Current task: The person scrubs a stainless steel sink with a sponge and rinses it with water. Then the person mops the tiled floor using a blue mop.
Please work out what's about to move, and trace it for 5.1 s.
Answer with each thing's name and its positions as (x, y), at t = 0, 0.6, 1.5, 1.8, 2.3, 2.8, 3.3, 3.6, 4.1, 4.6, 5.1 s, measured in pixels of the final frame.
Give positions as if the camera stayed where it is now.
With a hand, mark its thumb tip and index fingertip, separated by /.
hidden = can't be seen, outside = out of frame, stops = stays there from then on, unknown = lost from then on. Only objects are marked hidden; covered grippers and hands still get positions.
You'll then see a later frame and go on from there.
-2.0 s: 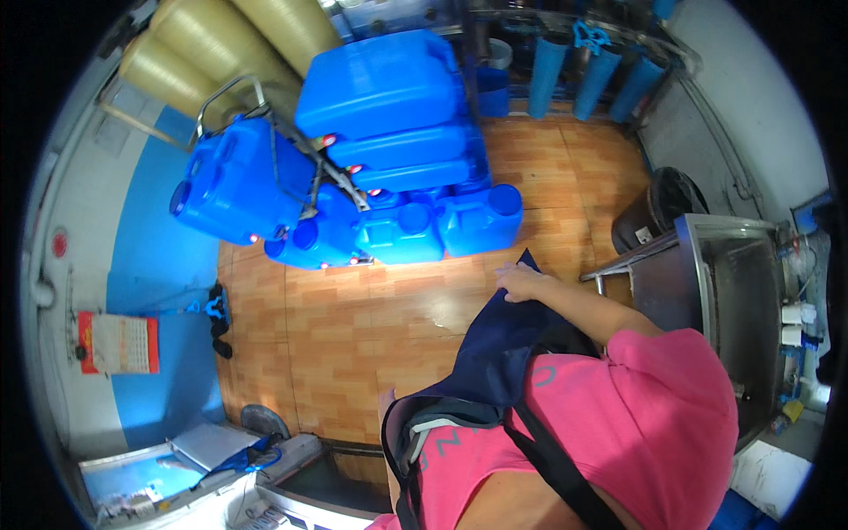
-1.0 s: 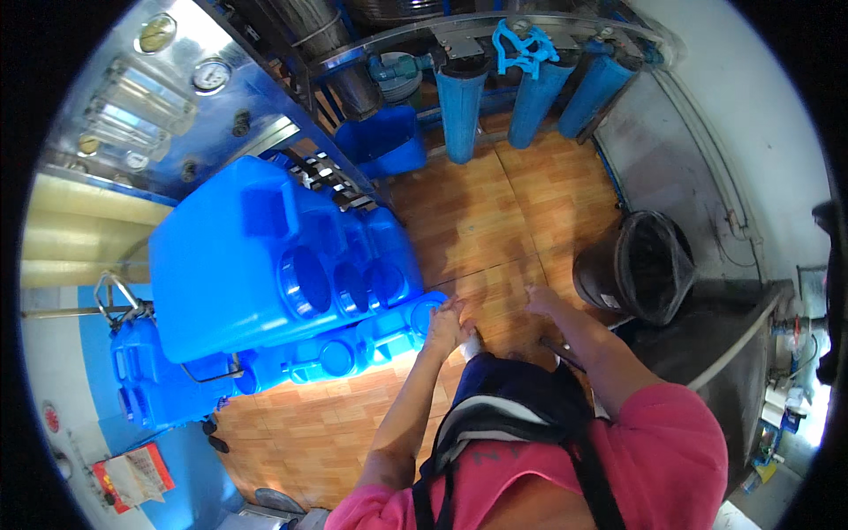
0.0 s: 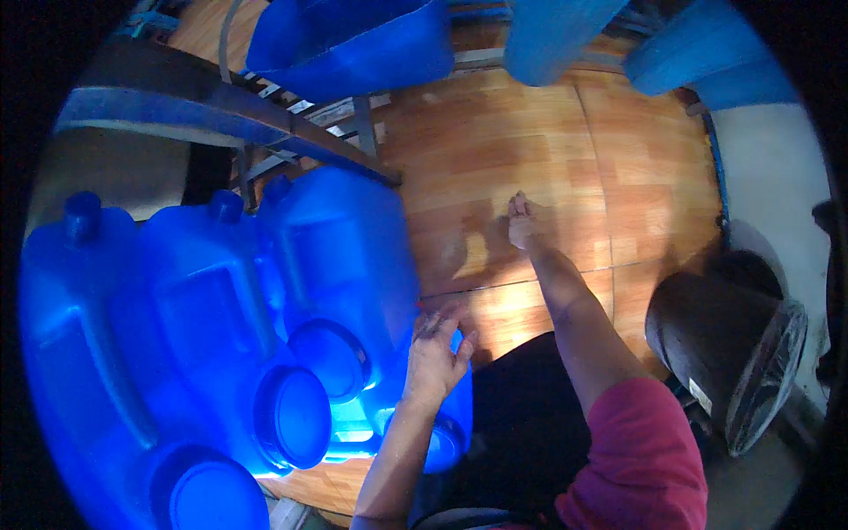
left hand: (470, 334)/(461, 310) (464, 328)/(457, 310) outside/(516, 514) outside unknown
right hand: (515, 228)/(512, 206) (520, 226)/(521, 224) unknown

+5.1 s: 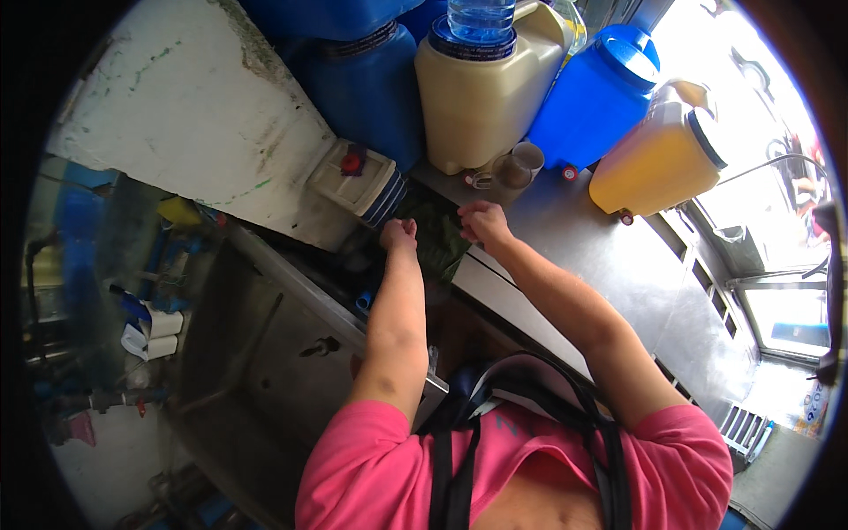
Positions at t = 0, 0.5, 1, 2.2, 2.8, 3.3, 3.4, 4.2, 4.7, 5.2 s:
blue and gray hand towel: hidden hidden hidden (693, 478) (693, 478) (693, 478) (693, 478) (705, 472) (691, 495) (678, 504)
small dark blue plastic drawer full of coins: (396, 209) (393, 206) (408, 222) (390, 205) hidden hidden hidden hidden hidden hidden
left hand: (399, 218)/(398, 215) (388, 211)/(396, 216) (429, 227)/(433, 231) (451, 224)/(414, 204) (578, 387)/(605, 369) (640, 413)/(668, 398) (647, 433)/(675, 423) (692, 496)/(700, 484) (690, 517)/(691, 511) (674, 520)/(676, 514)
right hand: (463, 222)/(455, 211) (483, 274)/(461, 260) (437, 228)/(435, 215) (648, 385)/(639, 363) (517, 515)/(514, 518) outside outside outside (674, 525)/(679, 524) (704, 524)/(699, 523)

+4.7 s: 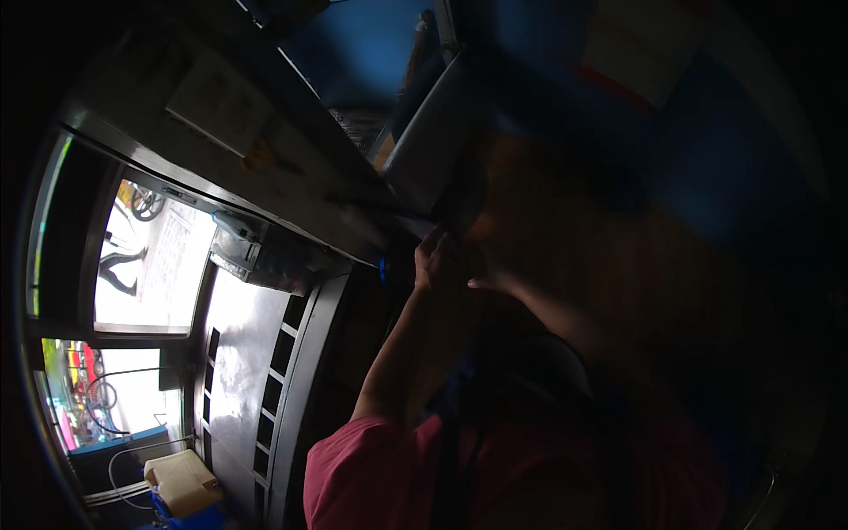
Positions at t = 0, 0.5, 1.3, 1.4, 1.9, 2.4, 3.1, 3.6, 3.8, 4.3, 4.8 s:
blue sponge mop: (631, 192) (631, 192) (631, 192) (631, 192) (631, 192) (631, 192) (631, 192) (662, 137) (660, 140) (679, 191) (659, 252)
blue and gray hand towel: (424, 231) (426, 287) (423, 255) (407, 261) (416, 258) (403, 267) (382, 258) stops
left hand: (443, 236)/(441, 229) (464, 270)/(454, 268) (445, 246)/(435, 243) (430, 247)/(421, 244) (428, 251)/(417, 246) (412, 251)/(402, 243) (411, 308)/(399, 299) (510, 250)/(502, 244) (514, 265)/(504, 263) (517, 262)/(501, 262) (522, 226)/(514, 226)
right hand: (473, 270)/(475, 246) (427, 208)/(422, 238) (426, 227)/(429, 228) (423, 253)/(422, 245) (413, 243)/(422, 216) (407, 262)/(409, 241) (628, 247)/(631, 245) (673, 99)/(666, 107) (671, 98)/(662, 105) (699, 236)/(694, 238) (699, 337)/(701, 339)

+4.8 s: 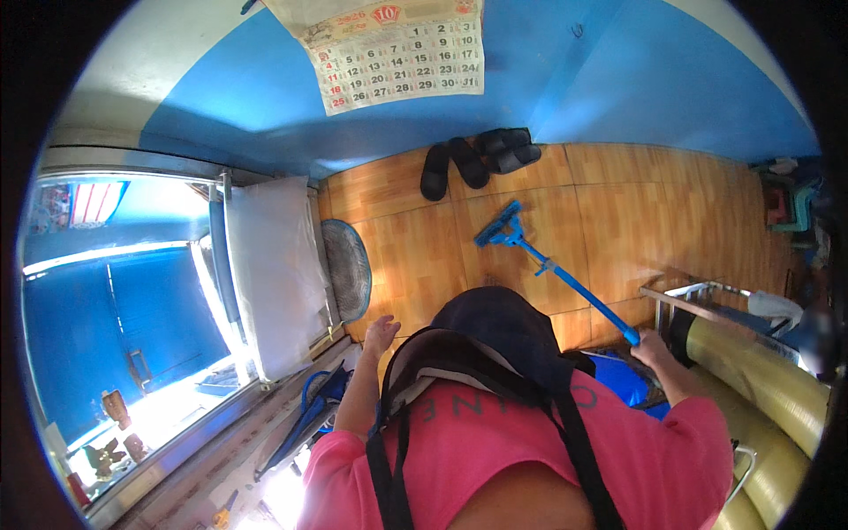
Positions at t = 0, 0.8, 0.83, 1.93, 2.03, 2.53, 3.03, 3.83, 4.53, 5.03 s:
blue sponge mop: (556, 272) (513, 349) (519, 352) (648, 239) (659, 232) (704, 249) (635, 243) (414, 318) (612, 336) (424, 298)
left hand: (396, 323)/(392, 319) (352, 334)/(351, 332) (352, 335)/(351, 333) (559, 169)/(555, 162) (588, 138)/(588, 128) (665, 53)/(673, 52) (661, 59)/(670, 57) (543, 105)/(556, 105) (534, 115)/(544, 113) (527, 142)/(536, 142)
right hand: (634, 349)/(638, 347) (533, 420)/(541, 430) (534, 431)/(540, 441) (594, 237)/(591, 241) (608, 227)/(605, 231) (669, 255)/(663, 253) (588, 261)/(573, 263) (318, 325)/(313, 332) (549, 331)/(538, 331) (336, 254)/(322, 255)

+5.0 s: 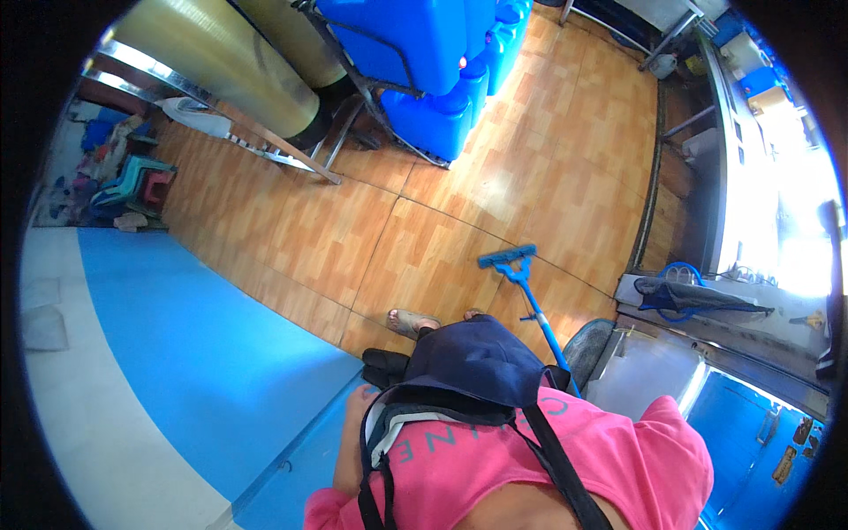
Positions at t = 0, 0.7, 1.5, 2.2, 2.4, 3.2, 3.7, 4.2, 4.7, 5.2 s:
blue sponge mop: (543, 322) (529, 157) (490, 331) (594, 133) (598, 145) (600, 144) (604, 52) (600, 33) (625, 105) (600, 21)
left hand: (377, 395)/(368, 387) (365, 420)/(356, 413) (321, 301)/(318, 295) (437, 237)/(431, 233) (429, 244)/(424, 239) (497, 118)/(493, 123) (539, 79)/(533, 81) (539, 76)/(528, 77) (542, 56)/(533, 59) (537, 20)/(531, 22)
right hand: (578, 411)/(587, 417) (522, 195)/(524, 196) (488, 451)/(490, 456) (578, 162)/(577, 168) (586, 194)/(585, 200) (612, 208)/(613, 220) (609, 74)/(609, 81) (609, 60)/(608, 66) (654, 143)/(658, 153) (601, 42)/(599, 45)

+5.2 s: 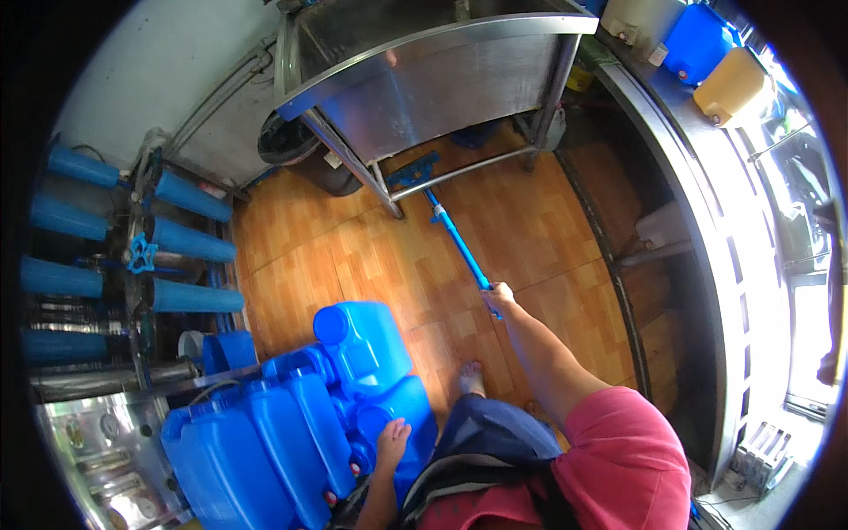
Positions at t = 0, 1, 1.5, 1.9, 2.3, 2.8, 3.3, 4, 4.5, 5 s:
blue sponge mop: (450, 229) (541, 256) (598, 297) (615, 314) (615, 261) (652, 415) (481, 276) (283, 228) (249, 237) (287, 236)
left hand: (410, 428)/(404, 422) (459, 377)/(452, 371) (497, 378)/(488, 370) (501, 419)/(489, 411) (490, 435)/(477, 428) (486, 419)/(479, 413) (387, 370)/(378, 357) (354, 396)/(346, 393) (373, 377)/(363, 377) (367, 371)/(359, 371)
right hand: (487, 293)/(488, 299) (559, 339)/(564, 346) (621, 379)/(622, 381) (638, 394)/(643, 399) (646, 332)/(650, 337) (685, 495)/(692, 492) (579, 336)/(581, 330) (319, 249)/(324, 247) (280, 243)/(283, 240) (339, 232)/(354, 230)

